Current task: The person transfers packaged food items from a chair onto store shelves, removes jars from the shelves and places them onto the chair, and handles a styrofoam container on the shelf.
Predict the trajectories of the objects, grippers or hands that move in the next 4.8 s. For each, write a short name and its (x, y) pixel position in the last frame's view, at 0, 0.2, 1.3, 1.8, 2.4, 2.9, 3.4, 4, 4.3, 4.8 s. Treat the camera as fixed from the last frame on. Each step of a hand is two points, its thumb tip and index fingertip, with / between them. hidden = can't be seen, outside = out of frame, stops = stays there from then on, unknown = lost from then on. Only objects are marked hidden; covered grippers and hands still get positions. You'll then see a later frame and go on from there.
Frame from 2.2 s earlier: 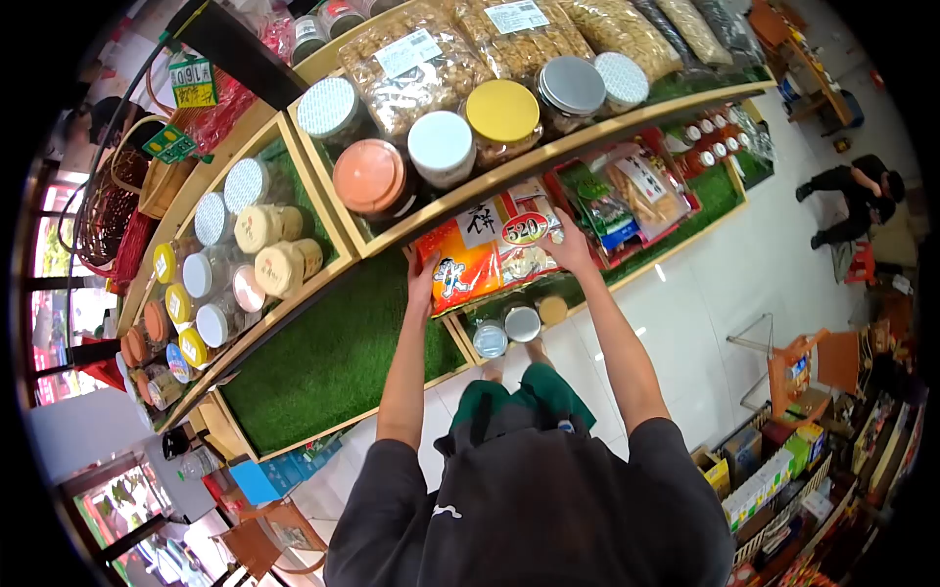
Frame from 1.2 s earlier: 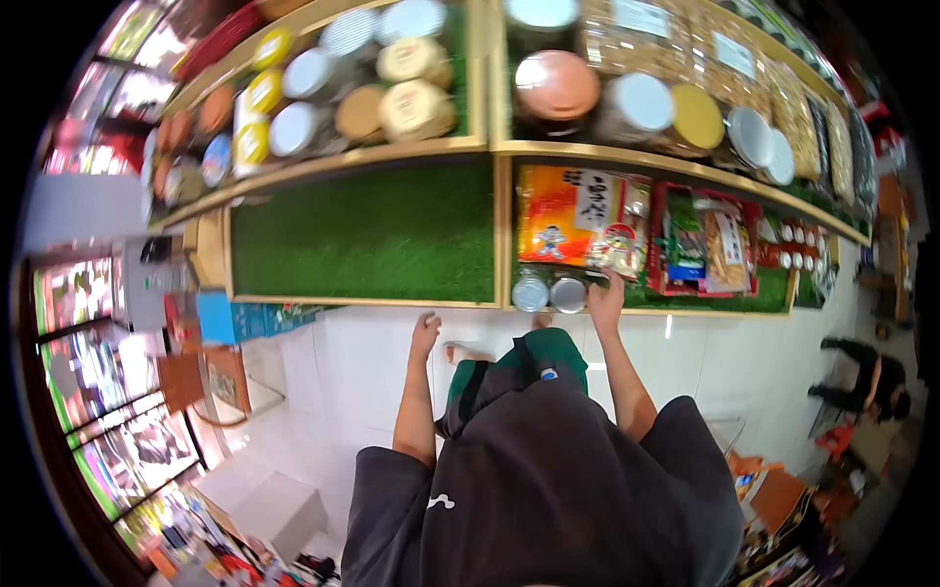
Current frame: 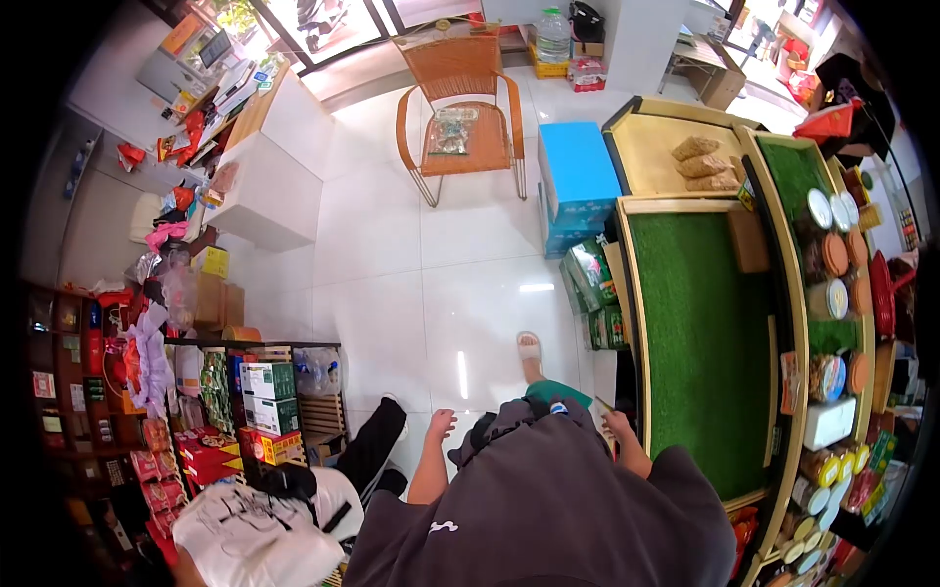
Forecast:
clear snack bag with green label: (451, 132) (451, 132) (451, 132) (451, 132) (454, 137) (445, 118) (425, 113) (434, 172) (443, 255) (438, 364)
left hand: (454, 408)/(452, 410) (434, 360)/(434, 361) (398, 174)/(401, 181) (440, 139)/(441, 140) (444, 130)/(440, 136) (442, 112)/(443, 121) (409, 108)/(415, 112) (418, 157)/(431, 156) (437, 226)/(449, 228) (453, 338)/(460, 342)
right hand: (601, 415)/(603, 417) (582, 327)/(583, 328) (493, 187)/(498, 194) (472, 145)/(479, 150) (461, 133)/(468, 141) (445, 122)/(444, 128) (428, 122)/(428, 122) (418, 193)/(434, 193) (424, 273)/(439, 276) (413, 370)/(421, 376)

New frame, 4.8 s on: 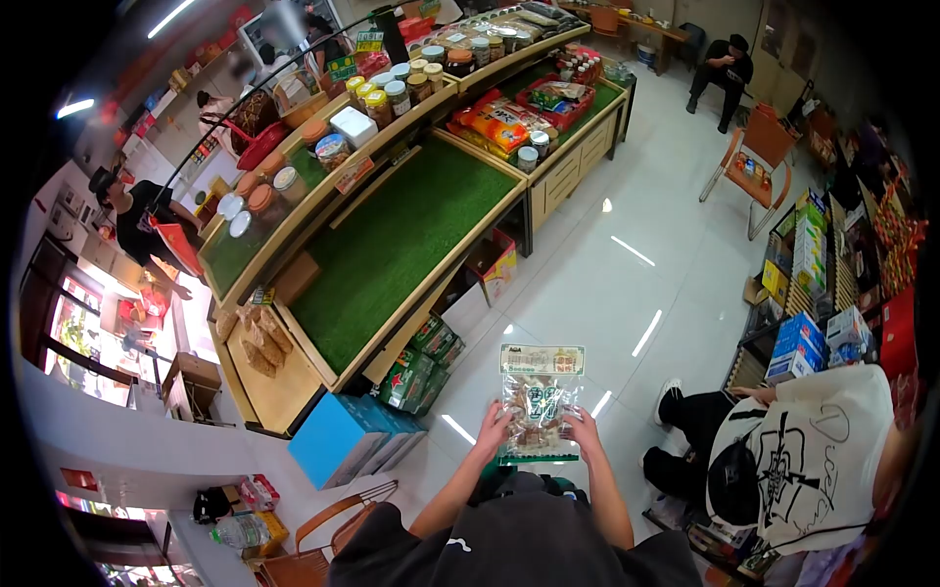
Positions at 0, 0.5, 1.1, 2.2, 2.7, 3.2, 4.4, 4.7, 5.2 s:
clear snack bag with green label: (540, 404) (522, 302) (523, 216) (552, 104) (519, 97) (513, 115) stops
left hand: (511, 411)/(511, 406) (496, 310)/(497, 308) (505, 227)/(504, 226) (539, 113)/(539, 113) (514, 106)/(505, 107) (511, 119)/(504, 124) (574, 235)/(572, 241) (618, 275)/(619, 280) (606, 297)/(606, 303)
right hand: (564, 416)/(564, 409) (552, 322)/(549, 322) (557, 233)/(552, 232) (582, 115)/(579, 115) (540, 100)/(536, 101) (532, 121)/(525, 119) (554, 150)/(554, 143) (544, 144)/(545, 146) (541, 157)/(539, 153)

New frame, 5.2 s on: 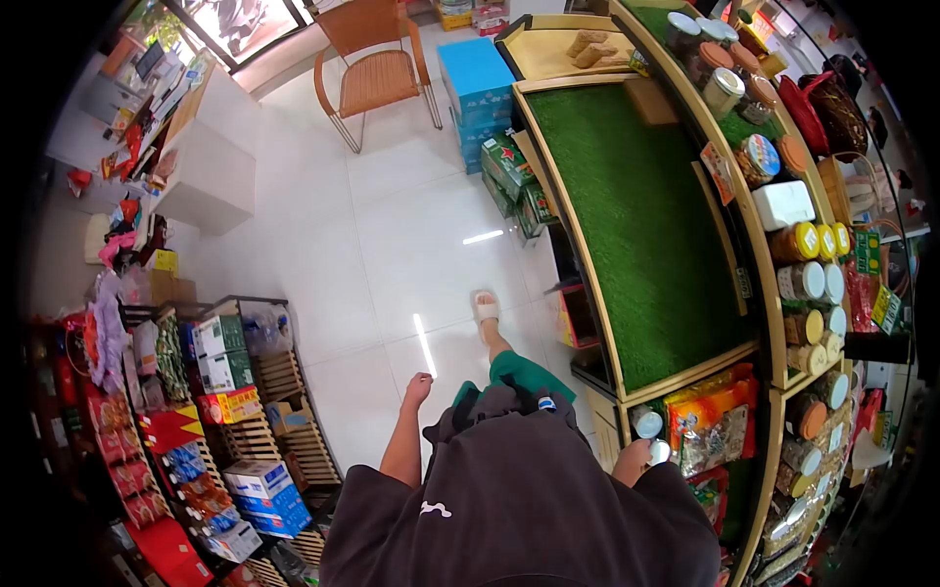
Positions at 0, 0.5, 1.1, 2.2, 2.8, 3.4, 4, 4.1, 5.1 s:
left hand: (431, 378)/(429, 376) (388, 284)/(389, 284) (337, 257)/(340, 263) (399, 98)/(398, 104) (445, 90)/(445, 95) (591, 27)/(597, 32) (690, 27)/(687, 35) (690, 27)/(687, 38) (687, 29)/(693, 44)
right hand: (639, 442)/(644, 444) (559, 268)/(563, 270) (464, 198)/(469, 204) (487, 120)/(488, 129) (406, 186)/(405, 195) (458, 194)/(456, 202) (530, 190)/(527, 197) (519, 193)/(516, 200) (512, 193)/(510, 201)

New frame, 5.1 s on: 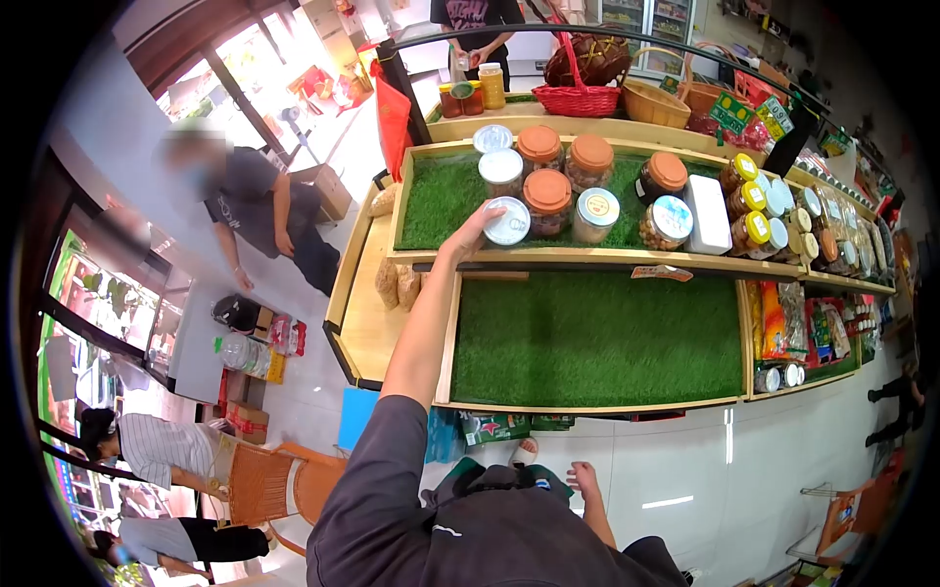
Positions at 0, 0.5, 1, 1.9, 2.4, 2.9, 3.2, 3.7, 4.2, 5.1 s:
clear jar with silver lid: (505, 222) (506, 219) (487, 233) (337, 515) (317, 536) (305, 519) (302, 511) (298, 506) stops
left hand: (502, 208)/(506, 204) (503, 214)/(508, 205) (477, 234)/(485, 213) (326, 523)/(331, 510) (302, 540)/(311, 534) (291, 517)/(300, 516) (291, 510)/(298, 509) (294, 505)/(294, 505) (293, 506)/(292, 504) (309, 527)/(310, 523)
right hand: (573, 463)/(573, 463) (563, 368)/(562, 360) (488, 242)/(504, 221) (326, 517)/(339, 502) (311, 533)/(315, 523) (300, 514)/(305, 508) (297, 508)/(301, 502) (291, 502)/(290, 497) (295, 503)/(294, 493) (316, 490)/(322, 483)

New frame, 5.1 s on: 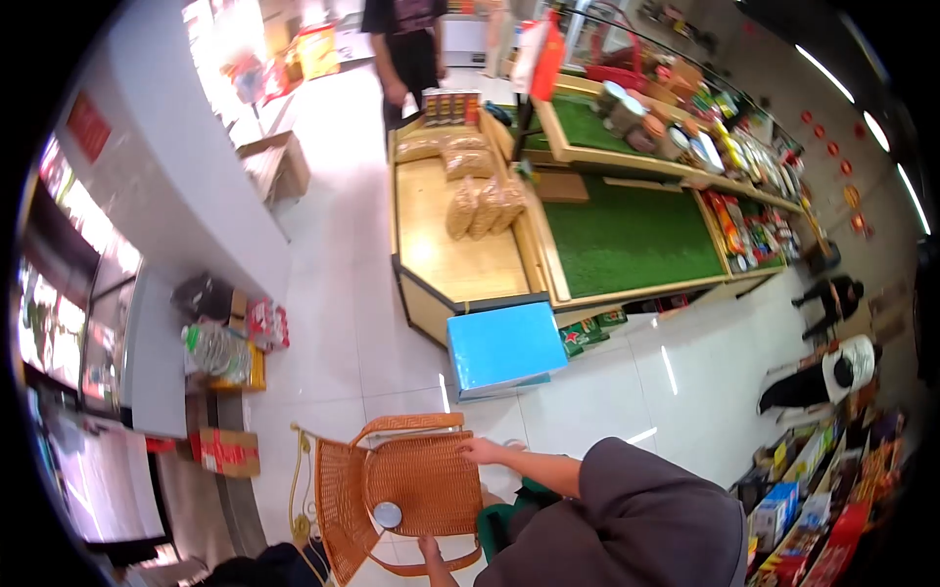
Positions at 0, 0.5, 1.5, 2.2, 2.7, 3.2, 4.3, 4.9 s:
clear jar with silver-white lid: (627, 113) (627, 113) (627, 113) (627, 111) (702, 115) (678, 272) (636, 472) (534, 471)
left hand: (426, 532)/(417, 531) (494, 443)/(485, 443) (646, 147)/(640, 142) (627, 109)/(617, 106) (709, 115)/(698, 101) (683, 264)/(671, 262) (643, 481)/(627, 484) (534, 484)/(522, 488)
right hand: (461, 454)/(457, 447) (610, 432)/(607, 434) (668, 213)/(665, 206) (634, 114)/(633, 107) (712, 124)/(704, 117) (683, 260)/(665, 261) (646, 472)/(623, 475) (534, 476)/(516, 474)

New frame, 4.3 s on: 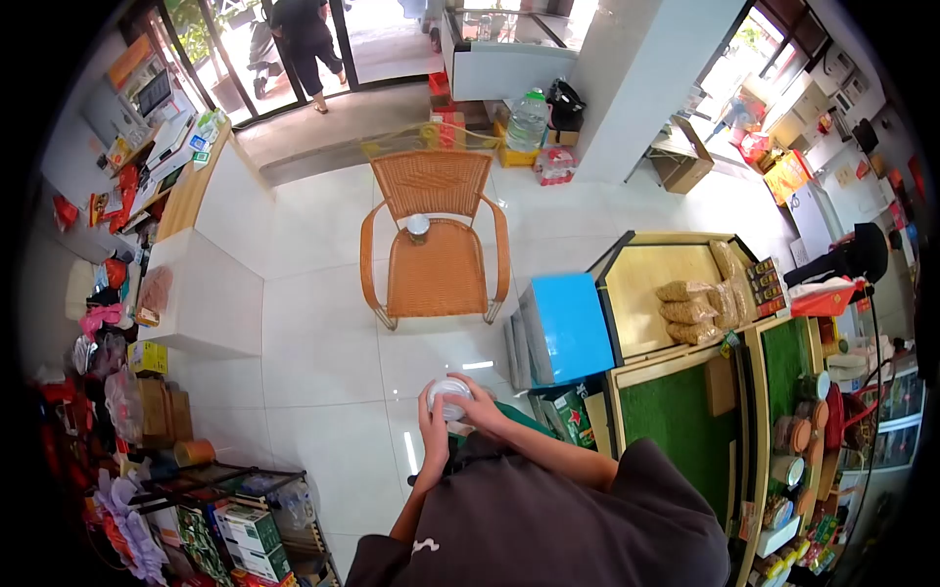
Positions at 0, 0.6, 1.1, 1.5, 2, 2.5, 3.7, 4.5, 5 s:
clear jar with silver-white lid: (449, 398) (468, 299) (470, 246) (450, 230) (440, 227) stops
left hand: (439, 398)/(437, 386) (455, 299)/(450, 296) (462, 243)/(457, 248) (446, 229)/(444, 235) (440, 232)/(436, 236) (439, 239)/(442, 246) (548, 400)/(553, 396) (603, 422)/(607, 417) (760, 403)/(764, 403)
right hand: (451, 396)/(451, 378) (468, 288)/(469, 281) (469, 239)/(473, 235) (450, 224)/(453, 223) (440, 222)/(443, 219) (446, 242)/(456, 241) (505, 493)/(502, 492) (545, 477)/(541, 477) (749, 428)/(753, 428)

